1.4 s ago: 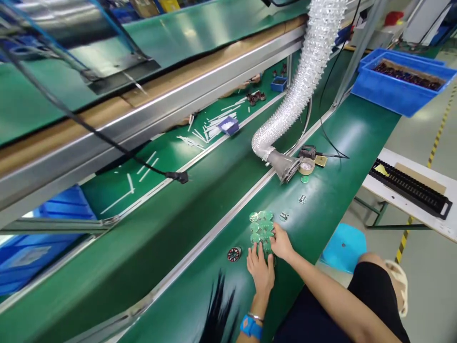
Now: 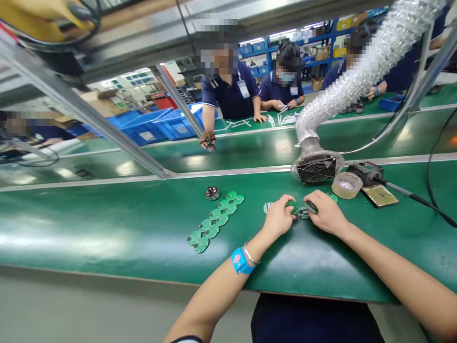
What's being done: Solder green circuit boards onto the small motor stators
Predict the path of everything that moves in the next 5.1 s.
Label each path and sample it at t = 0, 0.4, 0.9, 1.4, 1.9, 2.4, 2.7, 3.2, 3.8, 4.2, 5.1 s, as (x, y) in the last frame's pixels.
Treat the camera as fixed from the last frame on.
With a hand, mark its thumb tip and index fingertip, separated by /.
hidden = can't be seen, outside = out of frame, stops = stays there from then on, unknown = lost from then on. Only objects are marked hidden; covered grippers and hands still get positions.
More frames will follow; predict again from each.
round motor stator with red coils: (211, 146) (211, 146) (204, 156) (215, 178) (230, 169) (310, 212) (327, 234) (325, 234) (327, 227) (327, 229) (329, 225)
soldering iron: (396, 189) (396, 189) (396, 189) (396, 189) (396, 189) (393, 186) (434, 198) (338, 249) (343, 242) (342, 244) (352, 238)
round green circuit board: (268, 208) (268, 208) (268, 208) (272, 209) (298, 224) (298, 224) (298, 224) (298, 224) (298, 224) (298, 224) (301, 227)
left hand: (292, 206)/(299, 202) (292, 209)/(301, 200) (208, 158)/(204, 156) (213, 178)/(212, 180) (232, 177)/(231, 175) (298, 228)/(300, 224) (327, 263)/(315, 230) (321, 233)/(316, 236) (323, 240)/(313, 246) (315, 230)/(307, 236) (297, 220)/(298, 221)
right hand: (310, 209)/(305, 204) (307, 216)/(298, 199) (312, 220)/(301, 215) (278, 220)/(271, 210) (368, 216)/(371, 205) (375, 177)/(378, 172) (403, 191)/(411, 184) (319, 252)/(325, 235) (331, 247)/(327, 229) (330, 246)/(326, 231) (325, 243)/(333, 223)

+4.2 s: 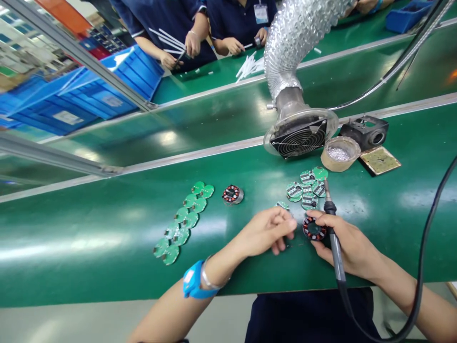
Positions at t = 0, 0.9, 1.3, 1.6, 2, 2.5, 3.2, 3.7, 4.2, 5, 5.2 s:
soldering iron: (333, 235) (345, 235) (359, 235) (338, 229) (335, 231) (333, 233) (336, 230) (372, 284) (365, 288) (355, 294) (353, 294)
round green circuit board: (283, 207) (284, 219) (325, 225) (318, 223) (316, 223) (316, 225) (313, 220) (317, 221) stops
left hand: (301, 228)/(292, 231) (276, 220)/(276, 223) (285, 221)/(295, 214) (295, 218)/(294, 217) (303, 220)/(303, 220) (308, 229)/(306, 224) (310, 224)/(307, 224) (305, 225)/(308, 227) stops
right hand: (319, 239)/(314, 225) (313, 243)/(322, 224) (329, 240)/(333, 222) (331, 233)/(315, 219) (329, 233)/(310, 218) (327, 232)/(306, 215) (323, 221)/(312, 213) (363, 274)/(346, 251) (353, 275)/(337, 255) (345, 271)/(327, 256) (345, 268)/(328, 255)

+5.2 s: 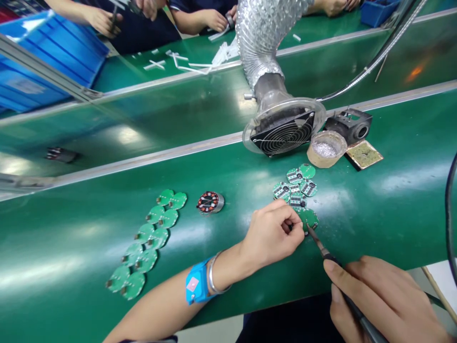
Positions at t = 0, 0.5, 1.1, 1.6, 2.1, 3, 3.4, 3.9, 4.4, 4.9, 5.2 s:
soldering iron: (348, 295) (357, 250) (342, 237) (335, 247) (374, 285) (373, 293) (343, 241) (337, 232) (333, 227) (365, 247) (366, 270)
left hand: (296, 225)/(299, 231) (296, 226)/(299, 230) (305, 238)/(302, 236) (301, 231)/(302, 234) (300, 231)/(303, 232) (299, 230)/(303, 233) (298, 232)/(302, 232) (313, 236)/(309, 235) (306, 225)/(299, 229) (296, 223)/(298, 225) (296, 223)/(297, 227)
right hand: (344, 279)/(325, 267) (334, 243)/(325, 226) (317, 233)/(310, 220) (322, 235)/(309, 231) (369, 279)/(349, 264) (364, 282)/(347, 271) (326, 232)/(314, 223) (317, 225)/(307, 213) (313, 217)/(301, 210) (345, 239)/(329, 219) (355, 260)/(338, 246)

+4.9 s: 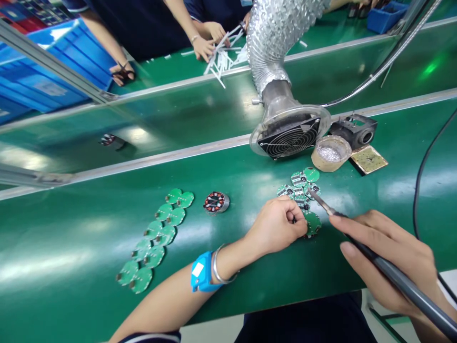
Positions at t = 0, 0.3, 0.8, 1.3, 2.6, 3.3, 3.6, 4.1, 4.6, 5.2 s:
round motor stator with red coils: hidden hidden hidden hidden (288, 250) (298, 254) (322, 250) (353, 247) (332, 242) (335, 243)
soldering iron: (368, 252) (369, 274) (357, 288) (404, 251) (337, 236) (340, 233) (339, 242) (328, 257) stops
round green circuit board: (312, 224) (313, 222) (321, 218) (330, 223) (288, 245) (297, 249) (324, 247) (357, 244) (334, 239) (338, 240)
left hand: (300, 225)/(301, 228) (299, 225)/(300, 229) (300, 225)/(301, 230) (299, 224)/(300, 230) (303, 238)/(299, 231) (314, 265)/(307, 226) (312, 257)/(306, 233) stops
right hand: (348, 243)/(333, 222) (358, 263)/(341, 249) (348, 274)/(329, 259) (369, 237)/(366, 216) (314, 238)/(308, 231) (308, 252)/(312, 224) (309, 274)/(313, 228) (304, 252)/(312, 236) (308, 251)/(311, 235) (309, 251)/(312, 239)

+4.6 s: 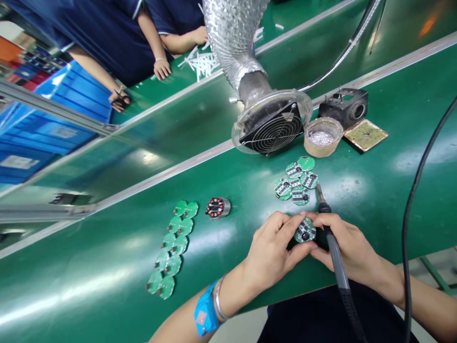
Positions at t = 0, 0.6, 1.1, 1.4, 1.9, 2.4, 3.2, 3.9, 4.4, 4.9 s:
round motor stator with red coils: (218, 208) (218, 208) (218, 208) (218, 208) (218, 208) (218, 208) (218, 208) (247, 221) (298, 235) (304, 232)
round motor stator with red coils: (305, 234) (308, 235) (277, 242) (273, 243) (261, 242) (277, 252) (201, 135) (142, 142) stops
soldering iron: (332, 243) (333, 244) (334, 245) (336, 244) (331, 246) (359, 236) (348, 228) (324, 238) (326, 240) (333, 238)
round green circuit board: (305, 231) (308, 231) (276, 239) (272, 242) (260, 241) (275, 249) (198, 132) (137, 139) stops
left hand: (314, 246)/(305, 215) (314, 248)/(309, 218) (313, 256)/(300, 207) (292, 226)/(295, 224) (301, 262)/(295, 227) (313, 250)/(295, 203) (207, 139)/(198, 125) (242, 231)/(249, 212) (264, 243)/(266, 232) (271, 235)/(263, 233)
right hand: (312, 241)/(312, 225) (313, 241)/(313, 228) (311, 242)/(309, 227) (312, 241)/(312, 227) (311, 241)/(309, 227) (334, 232)/(335, 219) (326, 224)/(328, 213) (304, 237)/(303, 224) (306, 242)/(304, 228) (313, 239)/(309, 228)

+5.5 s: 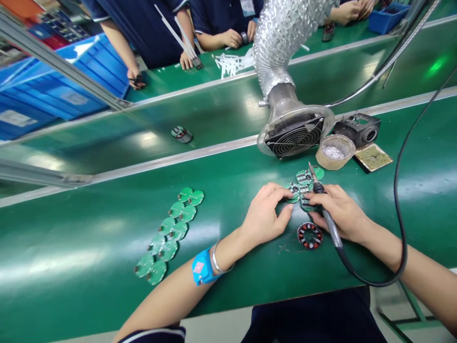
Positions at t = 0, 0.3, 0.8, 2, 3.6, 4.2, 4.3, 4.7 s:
soldering iron: (326, 213) (353, 219) (344, 251) (331, 244) (367, 302) (375, 309) (383, 297) (336, 252)
round green circuit board: (308, 202) (314, 216) (322, 239) (307, 232) (311, 232) (310, 232) (311, 233) (306, 233)
left hand: (292, 206)/(296, 196) (309, 216)/(308, 214) (290, 230)/(298, 227) (306, 238)/(302, 239) (300, 237)/(302, 242) (300, 237)/(303, 242) (301, 237)/(303, 242) (286, 239)/(295, 239)
right hand: (315, 210)/(309, 206) (324, 212)/(327, 205) (329, 248)/(315, 237) (315, 235)/(304, 232) (358, 290)/(338, 273) (375, 300)/(352, 285) (367, 283)/(350, 264) (318, 242)/(307, 236)

